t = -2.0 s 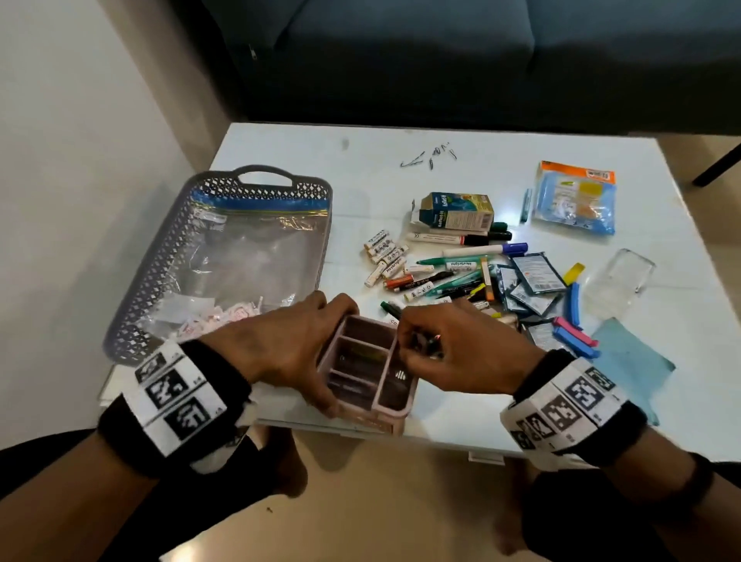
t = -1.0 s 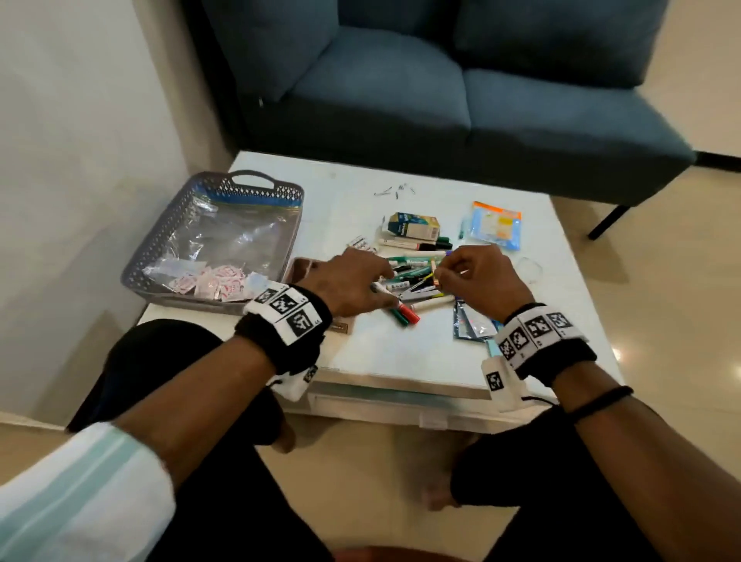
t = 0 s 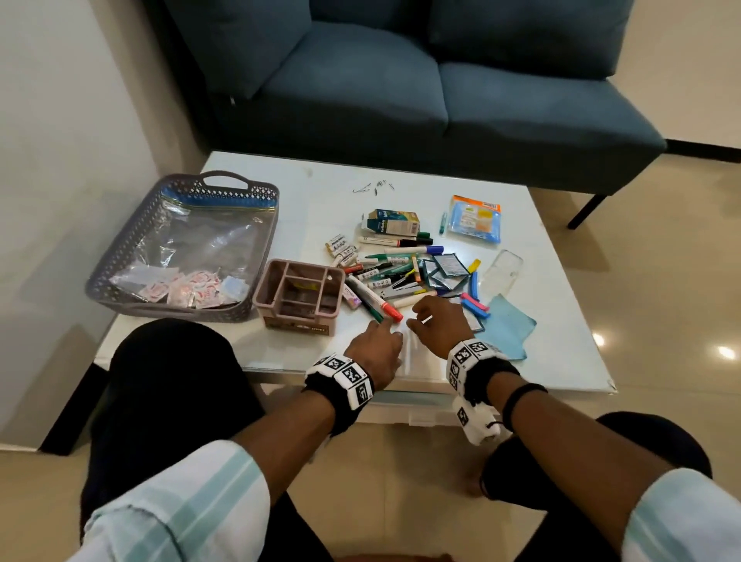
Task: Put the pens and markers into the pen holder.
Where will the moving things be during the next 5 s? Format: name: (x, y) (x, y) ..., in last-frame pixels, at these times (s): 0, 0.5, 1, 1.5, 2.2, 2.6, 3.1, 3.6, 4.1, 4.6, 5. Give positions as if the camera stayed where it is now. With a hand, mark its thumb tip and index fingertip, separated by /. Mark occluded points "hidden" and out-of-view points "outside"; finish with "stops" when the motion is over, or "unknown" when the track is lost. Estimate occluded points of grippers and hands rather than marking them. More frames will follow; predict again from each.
white marker with red cap: (374, 298) (376, 297) (434, 279) (332, 233) (262, 229) (274, 256) (267, 246) stops
dark marker with green cap: (367, 305) (362, 298) (326, 265) (275, 217) (262, 267) (266, 277) (264, 254) stops
white marker with blue cap: (415, 250) (415, 250) (415, 250) (415, 250) (415, 250) (415, 250) (415, 250) (418, 243) (410, 213) (378, 205) (369, 190)
left hand: (396, 358)/(392, 338) (376, 333)/(394, 316) (411, 298)/(427, 280) (267, 175)/(267, 160) (252, 249)/(256, 240) (263, 246)/(270, 239) (356, 231)/(353, 217) (402, 236)/(399, 229) (413, 220)/(416, 206) (381, 182)/(377, 169) (368, 164)/(362, 160)
right hand: (407, 321)/(415, 313) (395, 312)/(404, 315) (427, 277)/(435, 277) (359, 210)/(359, 195) (257, 201)/(255, 198) (273, 238)/(259, 240) (418, 212)/(409, 201) (442, 251)/(434, 246) (411, 215)/(411, 208) (408, 243)/(405, 238) (413, 249)/(407, 246)

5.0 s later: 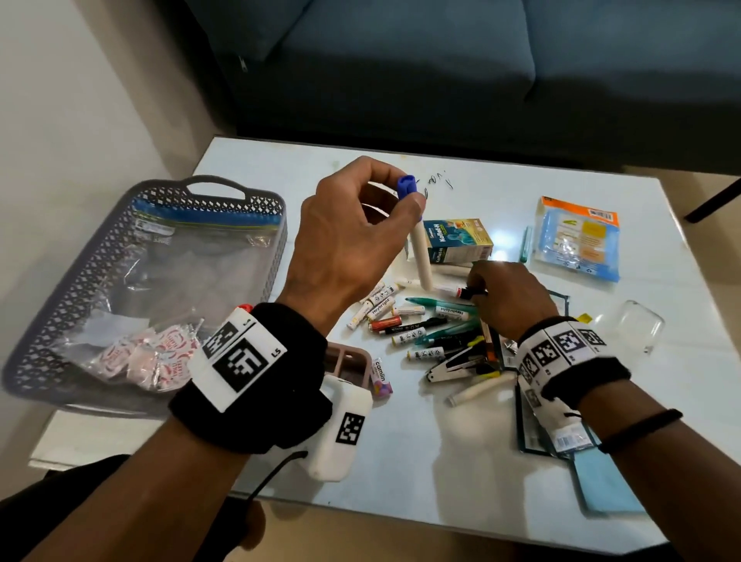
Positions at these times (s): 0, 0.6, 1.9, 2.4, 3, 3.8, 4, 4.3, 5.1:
white marker with blue cap: (417, 235) (229, 254) (246, 341) stops
white marker with black cap: (440, 290) (364, 253) hidden hidden (261, 330) stops
white marker with black cap: (484, 282) (484, 282) (484, 282) (472, 278) (471, 237) (405, 209) (387, 207) (335, 213) (186, 372)
white marker with green cap: (486, 268) (486, 268) (486, 268) (486, 268) (474, 268) (457, 268) (445, 275) (415, 223) (252, 347)
left hand: (417, 189)/(406, 179) (207, 143)/(225, 148) (363, 262)/(350, 252) (455, 277)/(445, 256) (476, 246)/(488, 213) (415, 154)/(396, 119) (390, 144)/(376, 116) (321, 147)/(329, 122) (184, 359)/(195, 323)
right hand: (481, 295)/(472, 289) (407, 208)/(420, 197) (357, 270)/(357, 259) (508, 292)/(495, 281) (472, 236)/(462, 230) (497, 292)/(483, 277) (475, 262)/(470, 253) (459, 202)/(469, 189) (265, 331)/(267, 302)

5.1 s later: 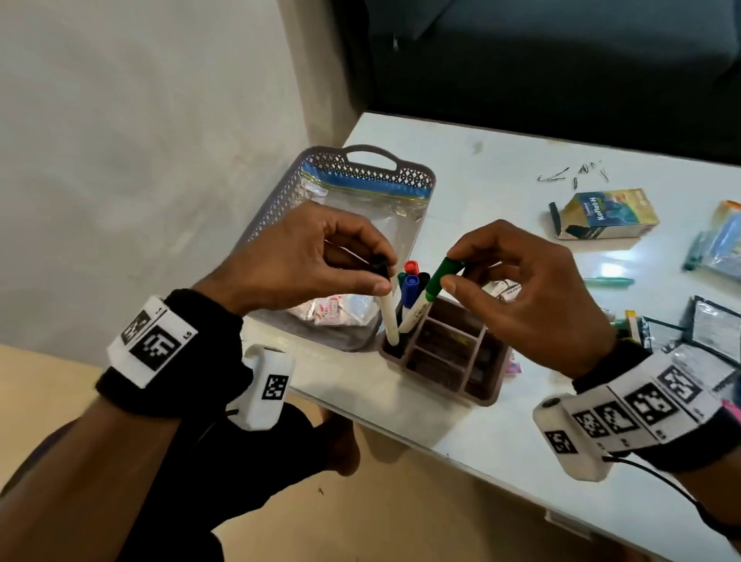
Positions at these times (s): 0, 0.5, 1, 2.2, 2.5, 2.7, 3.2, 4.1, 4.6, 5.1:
white marker with black cap: (386, 304) (400, 321) hidden hidden hidden hidden hidden hidden hidden hidden
white marker with green cap: (427, 297) (411, 313) hidden hidden hidden hidden hidden hidden hidden hidden
white marker with blue cap: hidden hidden hidden (667, 291) (659, 236) (633, 215) (614, 192) (622, 206) (622, 203) (600, 181)
blue and yellow ballpoint pen: hidden hidden hidden hidden hidden hidden (644, 355) (616, 375) (611, 378) (613, 319)
left hand: (386, 293)/(393, 265) (409, 336)/(402, 317) (601, 211)/(528, 237) (622, 305)/(635, 282) (679, 223)/(674, 187) (691, 185)/(678, 142) (670, 151)/(647, 118) (676, 170)/(656, 137) (678, 159)/(653, 129) (638, 131)/(613, 113)
right hand: (448, 283)/(454, 258) (420, 316)/(415, 293) (529, 267)/(527, 257) (703, 300)/(736, 292) (680, 290)/(691, 273) (660, 308)/(651, 291) (677, 351)/(664, 342) (645, 382)/(615, 370) (645, 380)/(634, 373) (628, 348)/(623, 333)

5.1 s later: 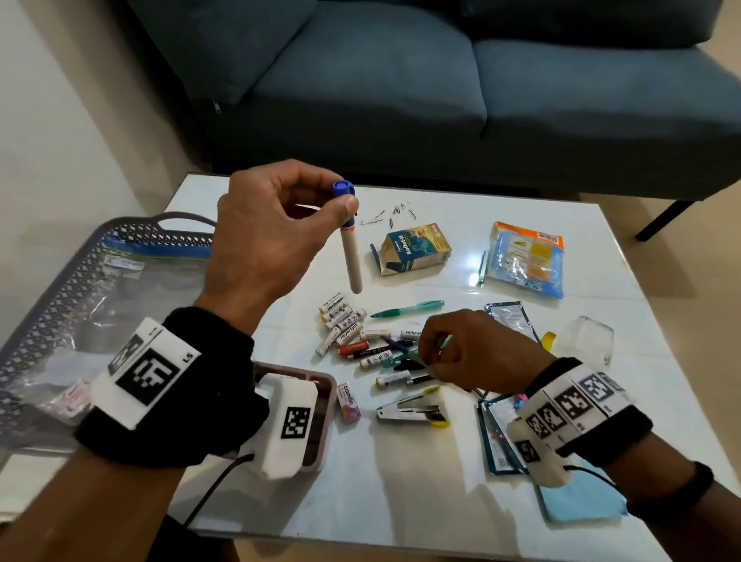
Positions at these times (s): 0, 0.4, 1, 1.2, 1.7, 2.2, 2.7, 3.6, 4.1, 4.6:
white marker with blue cap: (348, 236) (353, 246) (340, 266) (307, 304) (286, 366) (321, 374) stops
blue and yellow ballpoint pen: (408, 349) (414, 322) (406, 296) (363, 309) (304, 337) (441, 301) (518, 331) (457, 408) stops
left hand: (355, 194)/(340, 179) (354, 199)/(345, 185) (341, 217)/(335, 202) (304, 253)/(302, 232) (292, 331)/(293, 306) (330, 356)/(331, 344) (437, 345)/(418, 325) (439, 470)/(412, 429) (427, 462)/(396, 430) (420, 458)/(393, 423)
right hand: (432, 369)/(425, 357) (433, 322)/(429, 317) (426, 277)/(445, 263) (386, 286)/(413, 253) (317, 323)/(332, 275) (445, 271)/(453, 242) (507, 302)/(506, 275) (502, 353)/(482, 333) (513, 352)/(499, 345) (449, 360)/(441, 355)

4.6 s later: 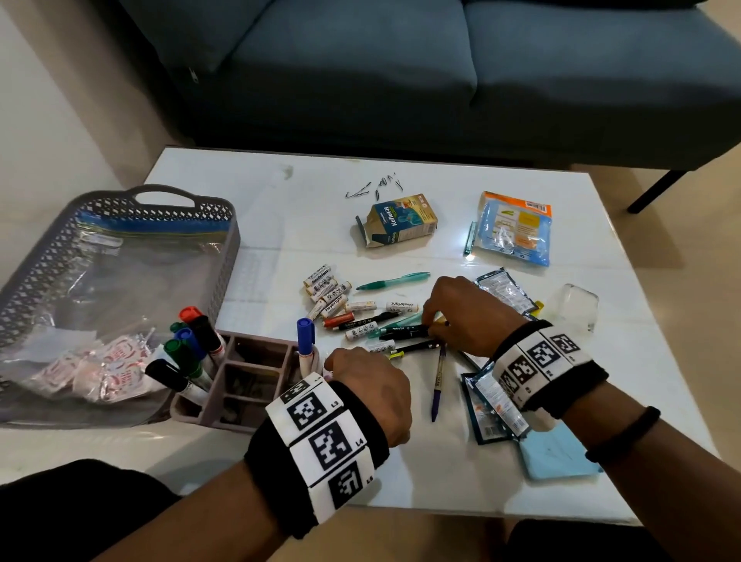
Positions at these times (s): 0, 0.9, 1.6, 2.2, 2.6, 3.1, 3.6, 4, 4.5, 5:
translucent teal pen: (394, 282) (394, 282) (394, 282) (394, 282) (398, 283) (396, 223) (282, 247) (191, 295) (210, 336) (220, 346)
translucent teal pen: (396, 324) (396, 324) (396, 324) (396, 324) (396, 324) (396, 324) (405, 318) (328, 262) (240, 318) (232, 340)
short orange pen: (438, 321) hidden (467, 302) (465, 300) stops
left hand: (401, 424)/(375, 392) (392, 446)/(368, 405) (421, 436)/(390, 404) (403, 387)/(369, 363) (387, 313)/(370, 287) (404, 236)/(402, 222) (283, 186)/(281, 171) (206, 266)/(209, 249) (231, 310)/(238, 287) (229, 321)/(240, 303)
right hand: (432, 330)/(425, 326) (423, 327)/(413, 326) (488, 297)/(472, 288) (458, 298)/(440, 287) (428, 286)/(412, 269) (410, 234)/(411, 211) (441, 305)/(430, 303) (390, 245)/(381, 223) (269, 293)/(272, 273) (244, 324)/(246, 313)

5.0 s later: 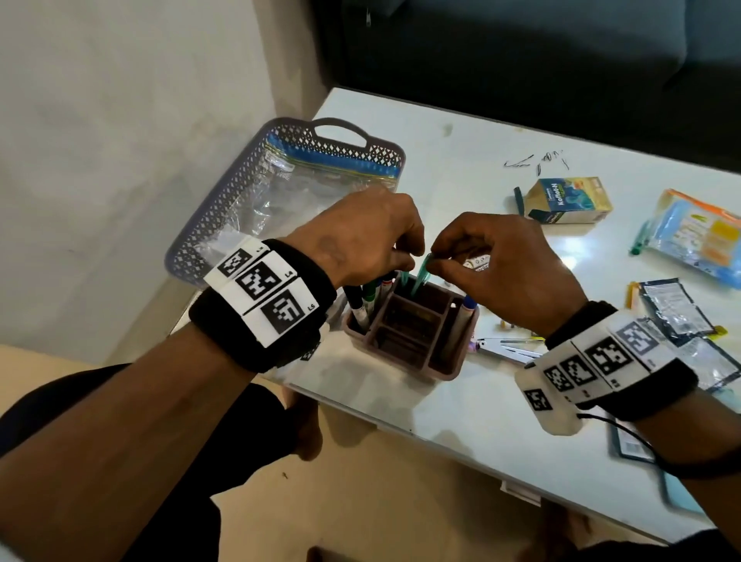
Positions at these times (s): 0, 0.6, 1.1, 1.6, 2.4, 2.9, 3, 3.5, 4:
blue and yellow ballpoint pen: (585, 373) (585, 373) (585, 373) (585, 373) (585, 373) (592, 282) (567, 240) (455, 253) (444, 272)
translucent teal pen: (421, 276) (452, 288) stops
black click pen: (566, 328) (566, 328) (566, 328) (558, 322) (601, 241) (491, 186) (467, 198) (435, 233) (434, 264)
left hand: (414, 258)/(423, 245) (421, 233)/(445, 222) (537, 262)/(529, 255) (587, 300)/(583, 283) (633, 243)/(654, 186) (524, 151)/(515, 99) (494, 151)/(480, 112) (465, 214)/(463, 179) (442, 259)/(438, 263)
right hand: (433, 264)/(437, 254) (455, 239)/(451, 226) (602, 287)/(594, 275) (594, 336)/(587, 330) (606, 317)/(638, 312) (631, 228)/(643, 233) (633, 184)/(643, 191) (475, 225)/(491, 218) (444, 263)/(454, 257)

